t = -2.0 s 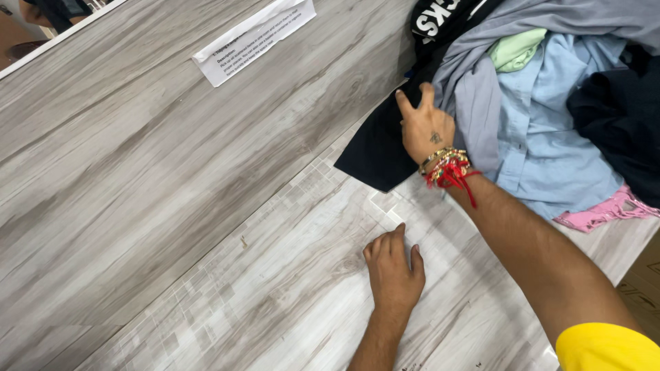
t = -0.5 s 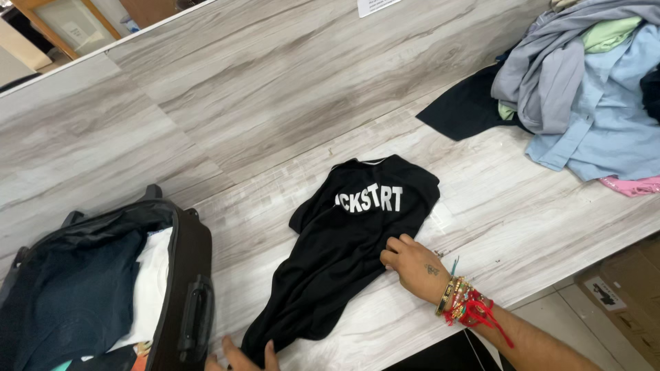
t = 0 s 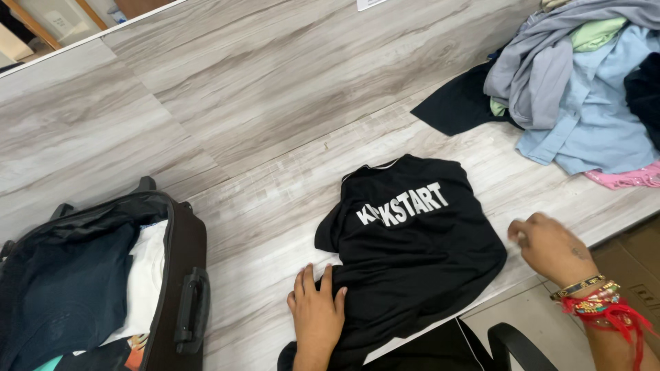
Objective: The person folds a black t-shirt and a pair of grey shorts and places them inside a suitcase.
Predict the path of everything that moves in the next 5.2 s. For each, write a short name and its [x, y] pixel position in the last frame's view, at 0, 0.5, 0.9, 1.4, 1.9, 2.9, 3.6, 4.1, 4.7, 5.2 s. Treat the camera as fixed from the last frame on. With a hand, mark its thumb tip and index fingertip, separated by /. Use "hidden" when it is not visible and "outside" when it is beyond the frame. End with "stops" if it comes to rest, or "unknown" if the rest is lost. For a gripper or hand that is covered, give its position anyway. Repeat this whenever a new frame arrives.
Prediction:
black polo t-shirt with white lettering: [407, 253] [399, 237] [400, 183] [329, 263] [365, 248] [375, 246] [331, 245] [345, 241] [332, 241] [338, 191]
left hand: [342, 289]/[327, 263] [410, 231]/[386, 217] [299, 194]/[336, 185] [291, 262]/[250, 241] [316, 261]/[281, 226] [351, 282]/[344, 246] [227, 237]/[197, 240] [268, 201]/[244, 224] [164, 209]/[115, 231] unknown
right hand: [518, 237]/[513, 236] [441, 199]/[458, 186] [338, 171]/[338, 145] [321, 256]/[311, 244] [393, 194]/[398, 175] [394, 256]/[391, 237] [423, 198]/[428, 168] [439, 176]/[412, 159] [487, 169]/[469, 149] [620, 60]/[597, 35]

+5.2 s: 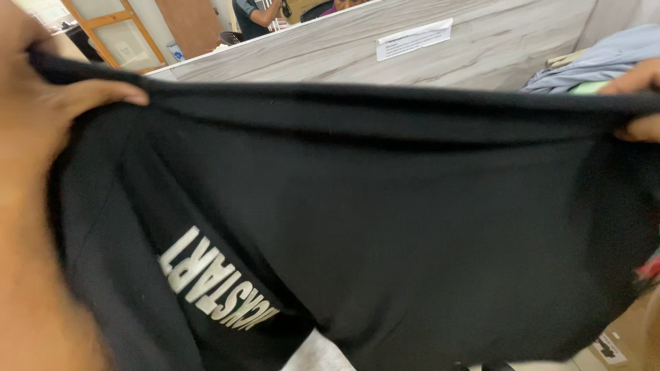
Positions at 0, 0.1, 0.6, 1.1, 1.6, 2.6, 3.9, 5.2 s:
black polo t-shirt with white lettering: [351, 222] [371, 230] [395, 283] [366, 285] [379, 279] [350, 231] [354, 238] [371, 264]
right hand: [595, 136]/[575, 115] [558, 109]/[543, 91] [416, 241]/[421, 213] [419, 252]/[426, 228] [456, 248]/[465, 225] [388, 181]/[398, 162] [476, 260]/[502, 269] [529, 278]/[550, 261]

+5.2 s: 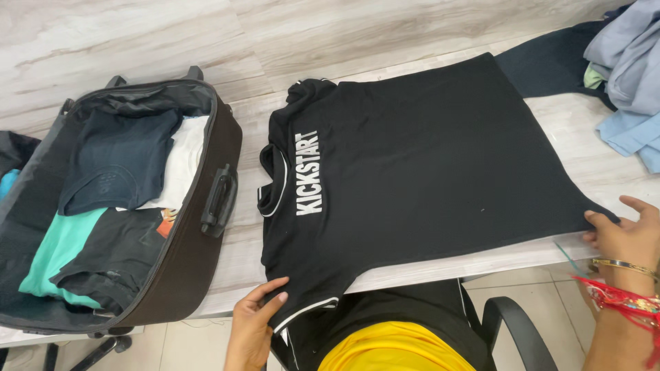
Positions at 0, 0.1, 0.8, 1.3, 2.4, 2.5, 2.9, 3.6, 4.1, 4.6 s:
black polo t-shirt with white lettering: [412, 175] [413, 179] [415, 193] [409, 186] [413, 164] [412, 165] [409, 162] [404, 144] [405, 138] [414, 190]
left hand: [287, 300]/[283, 282] [280, 303]/[280, 290] [283, 205]/[272, 192] [316, 183]/[297, 166] [281, 274]/[301, 258] [274, 293]/[299, 272] [286, 310]/[294, 301] [266, 134]/[259, 130] [324, 172]/[304, 147] [322, 216]/[293, 191]
right hand: [590, 214]/[623, 200] [601, 216]/[634, 202] [461, 198]/[468, 166] [420, 183]/[425, 153] [517, 246]/[525, 214] [531, 249]/[538, 223] [566, 240]/[567, 236] [562, 132]/[564, 134] [483, 158]/[490, 128] [511, 215]/[518, 184]

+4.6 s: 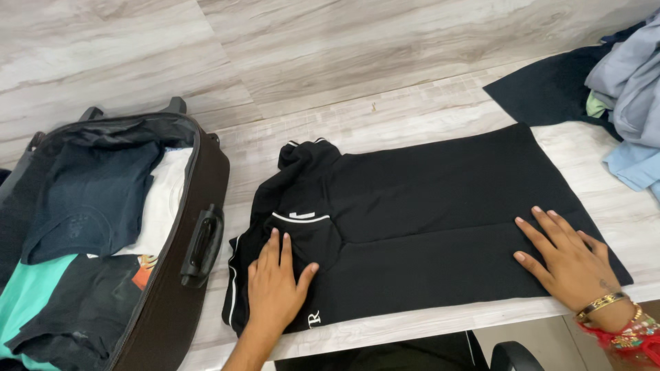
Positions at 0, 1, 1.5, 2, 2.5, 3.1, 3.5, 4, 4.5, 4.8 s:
black polo t-shirt with white lettering: [412, 232] [414, 231] [414, 220] [405, 242] [407, 244] [409, 229] [410, 234] [401, 247] [444, 237] [440, 234]
left hand: [315, 263]/[283, 235] [290, 160]/[283, 147] [274, 172]/[276, 146] [281, 281]/[296, 258] [311, 310]/[303, 288] [314, 256]/[293, 231] [323, 247]/[290, 219] [442, 205]/[436, 193] [527, 195]/[520, 165] [534, 180]/[527, 166]
right hand: [517, 256]/[522, 222] [496, 152]/[504, 134] [556, 151]/[564, 144] [523, 214]/[522, 192] [468, 224]/[472, 197] [469, 216]/[473, 188] [506, 206]/[517, 190] [577, 248]/[617, 277] [567, 254]/[590, 260] [571, 252]/[602, 251]

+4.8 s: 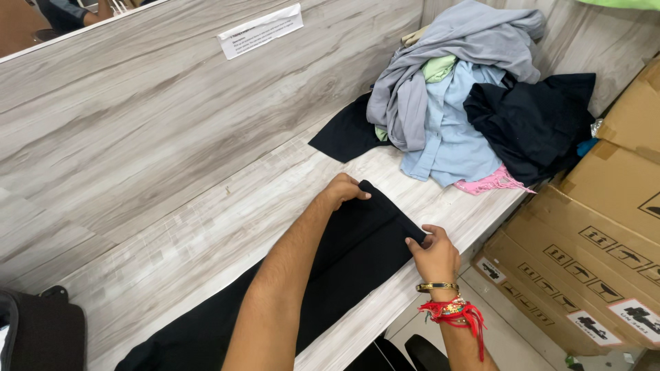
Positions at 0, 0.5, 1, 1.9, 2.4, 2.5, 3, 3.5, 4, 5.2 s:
black polo t-shirt with white lettering: [325, 273] [291, 297] [277, 319] [281, 305] [273, 313] [271, 313] [274, 309] [289, 310] [289, 319] [265, 343]
left hand: [369, 197]/[362, 188] [319, 210]/[317, 201] [300, 235]/[300, 214] [316, 227]/[307, 224] [294, 254]/[287, 240] [293, 248]/[288, 236] [295, 241]/[284, 223] [324, 235]/[327, 220] [292, 221]/[294, 211] [247, 334]/[248, 303]
right hand: [409, 240]/[426, 229] [380, 254]/[384, 245] [358, 280]/[374, 262] [345, 313]/[341, 307] [348, 319]/[339, 309] [345, 313]/[340, 307] [349, 295]/[360, 280] [363, 281]/[378, 270] [346, 291]/[352, 262] [288, 359]/[286, 309]

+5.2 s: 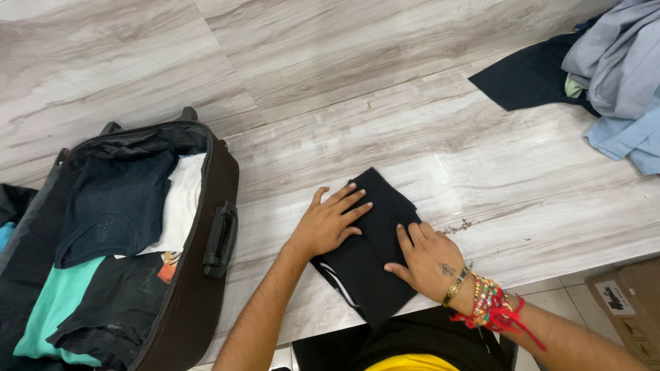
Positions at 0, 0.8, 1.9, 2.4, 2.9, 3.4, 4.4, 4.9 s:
black polo t-shirt with white lettering: [371, 247] [345, 273] [376, 261] [370, 274] [183, 216] [162, 206] [148, 191] hidden
left hand: [358, 233]/[368, 208] [318, 338]/[334, 282] [331, 258]/[333, 258] [335, 282]/[312, 247] [113, 249]/[83, 203] [130, 216]/[73, 210] [316, 171]/[297, 135] [477, 159]/[456, 138]
right hand: [388, 270]/[399, 229] [395, 313]/[380, 304] [395, 224]/[419, 221] [384, 226]/[395, 217] [235, 159]/[239, 122] [193, 161]/[186, 128] [332, 173]/[341, 144] [479, 157]/[496, 142]

